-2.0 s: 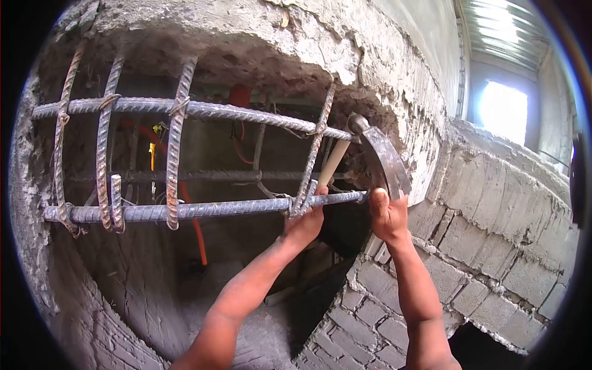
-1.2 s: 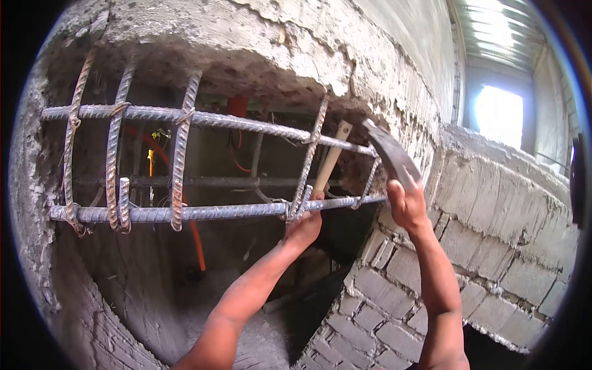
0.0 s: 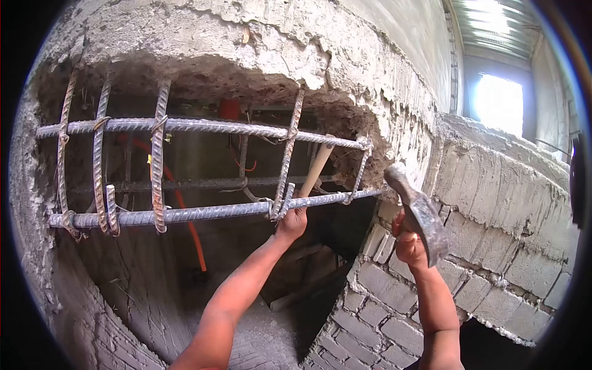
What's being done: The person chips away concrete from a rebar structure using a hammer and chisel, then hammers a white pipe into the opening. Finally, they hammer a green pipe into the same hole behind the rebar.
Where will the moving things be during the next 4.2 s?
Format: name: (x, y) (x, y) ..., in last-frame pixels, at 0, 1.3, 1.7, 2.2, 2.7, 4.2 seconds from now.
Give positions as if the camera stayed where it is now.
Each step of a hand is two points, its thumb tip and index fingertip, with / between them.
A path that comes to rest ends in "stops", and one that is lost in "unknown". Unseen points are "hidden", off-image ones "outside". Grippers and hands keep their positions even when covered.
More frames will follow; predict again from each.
claw hammer with wooden handle: (418, 219) (464, 223) (455, 211) (464, 218) (433, 210) (431, 210)
chisel with white pipe handle: (316, 169) (393, 197) (375, 160) (360, 157) (362, 159) (371, 157)
left hand: (305, 196)/(302, 200) (388, 225)/(386, 223) (384, 190)/(390, 195) (375, 183)/(380, 192) (381, 175)/(387, 187) (384, 183)/(399, 180)
right hand: (404, 215)/(395, 222) (450, 247)/(435, 220) (439, 236)/(432, 213) (454, 213)/(452, 199) (440, 217)/(435, 197) (435, 209)/(436, 188)

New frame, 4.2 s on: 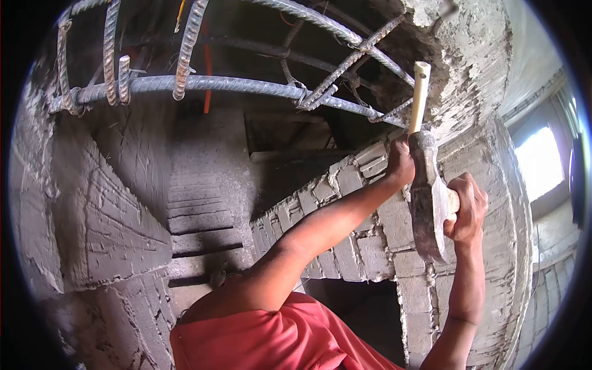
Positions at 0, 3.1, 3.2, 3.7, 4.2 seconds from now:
claw hammer with wooden handle: (433, 199) (444, 154) (449, 207) (463, 149) (443, 97)
chisel with white pipe handle: (419, 100) (411, 71) (419, 94) (423, 93) (426, 105)
left hand: (414, 131)/(427, 138) (433, 126)/(437, 136) (439, 136)/(441, 149) (441, 129)/(436, 147) (443, 132)/(439, 148)
right hand: (436, 205)/(450, 186) (448, 164)/(455, 150) (445, 183)/(453, 164) (453, 137)/(456, 122) (447, 121)/(456, 114)

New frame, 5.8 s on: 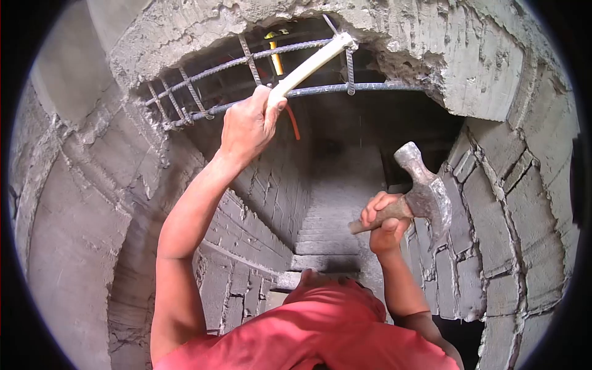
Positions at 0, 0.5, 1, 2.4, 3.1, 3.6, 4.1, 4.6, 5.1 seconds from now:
claw hammer with wooden handle: (409, 204) (391, 167) (354, 96) (361, 113) (395, 201) (446, 256) (489, 197) (484, 202) (500, 232)
chisel with white pipe handle: (308, 68) (314, 68) (307, 63) (295, 54) (316, 75) (335, 46) (336, 50) (339, 48) (331, 42)
left hand: (276, 101)/(272, 101) (287, 98)/(271, 99) (284, 94)/(267, 97) (271, 79)/(267, 84) (289, 103)/(283, 105) (325, 90)/(328, 100) (325, 96)/(329, 107) (334, 96)/(332, 107) (333, 86)/(338, 108)
right hand: (394, 224)/(379, 203) (393, 171)/(362, 145) (351, 102)/(325, 106) (342, 119)/(335, 115) (389, 219)/(364, 185) (433, 284)/(441, 208) (476, 251)/(452, 150) (471, 285)/(458, 121) (495, 219)/(464, 97)

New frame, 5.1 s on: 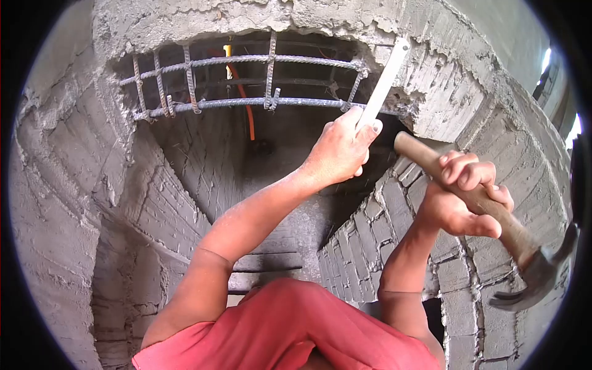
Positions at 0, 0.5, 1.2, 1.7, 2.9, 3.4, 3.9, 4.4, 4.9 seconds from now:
claw hammer with wooden handle: (495, 217) (463, 153) (476, 151) (404, 221) (406, 227) (382, 251) (412, 184) (401, 121) (418, 174)
chisel with white pipe handle: (384, 83) (387, 82) (385, 83) (345, 137) (354, 87) stops
left hand: (381, 120)/(371, 134) (375, 115)/(374, 132) (379, 115)/(378, 134) (329, 156)/(321, 158) (336, 111)/(331, 116) (333, 105)/(327, 109) (340, 108)/(334, 110) (340, 104)/(330, 111) (338, 108)/(330, 113)
right hand: (492, 213)/(486, 171) (436, 143)/(426, 138) (449, 137)/(425, 142) (399, 231)/(381, 228) (388, 244)/(374, 211) (367, 252)/(365, 208) (392, 166)/(374, 147) (390, 130)/(376, 140) (411, 179)/(384, 161)

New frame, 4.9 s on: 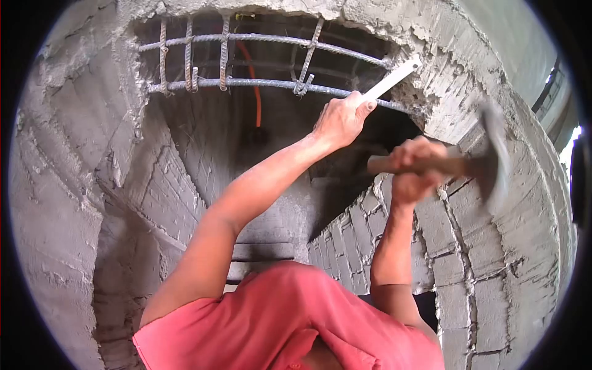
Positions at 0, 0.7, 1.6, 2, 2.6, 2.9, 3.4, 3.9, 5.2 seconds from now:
claw hammer with wooden handle: (451, 166) (447, 200) (424, 205) (443, 168) (402, 101) (448, 217) (423, 134) (422, 121) (415, 138)
chisel with white pipe handle: (388, 81) (386, 79) (380, 76) (385, 74) (375, 77) (380, 70) stops
left hand: (372, 101)/(361, 105) (368, 95)/(356, 102) (365, 89)/(354, 101) (369, 90)/(356, 102) stops
right hand: (448, 170)/(421, 154) (437, 221)/(419, 168) (416, 203)/(396, 162) (431, 160)/(413, 150) (402, 115)/(397, 123) (444, 240)/(441, 170) (418, 136)/(404, 140) (417, 127)/(397, 136) (409, 138)/(393, 148)

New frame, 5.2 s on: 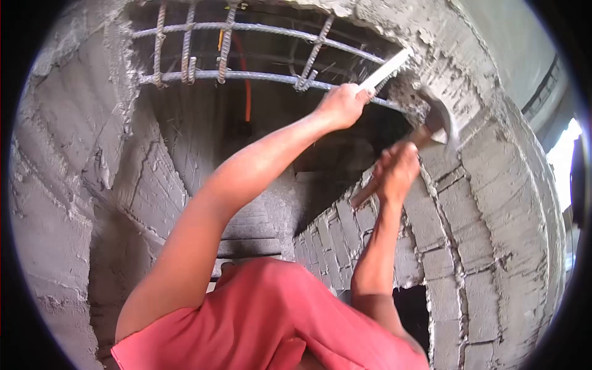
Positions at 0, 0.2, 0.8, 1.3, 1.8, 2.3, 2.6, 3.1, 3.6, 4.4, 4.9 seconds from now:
claw hammer with wooden handle: (418, 140) (478, 219) (414, 138) (411, 135) (416, 123) (444, 233) (432, 198) (480, 189) (460, 190) (413, 224) (435, 193)
chisel with white pipe handle: (384, 71) (384, 71) (382, 72) (378, 73) (376, 73) (361, 111) (413, 92) (425, 78) (406, 91) (378, 99) (382, 97)
left hand: (375, 88)/(359, 97) (375, 86)/(361, 97) (371, 87)/(356, 98) (366, 88)/(353, 100) (367, 89)/(352, 99) (350, 133)/(337, 133) (403, 122)/(385, 122) (411, 92)/(392, 107) (397, 112)/(384, 124) (369, 121)/(359, 121) (368, 117)/(358, 129)
right hand: (413, 140)/(396, 148) (483, 213)/(468, 180) (422, 142)/(408, 140) (438, 140)/(415, 138) (426, 121)/(401, 128) (436, 245)/(420, 206) (427, 202)/(414, 197) (472, 175)/(464, 159) (454, 187)/(441, 175) (416, 233)/(395, 220) (426, 219)/(409, 183)

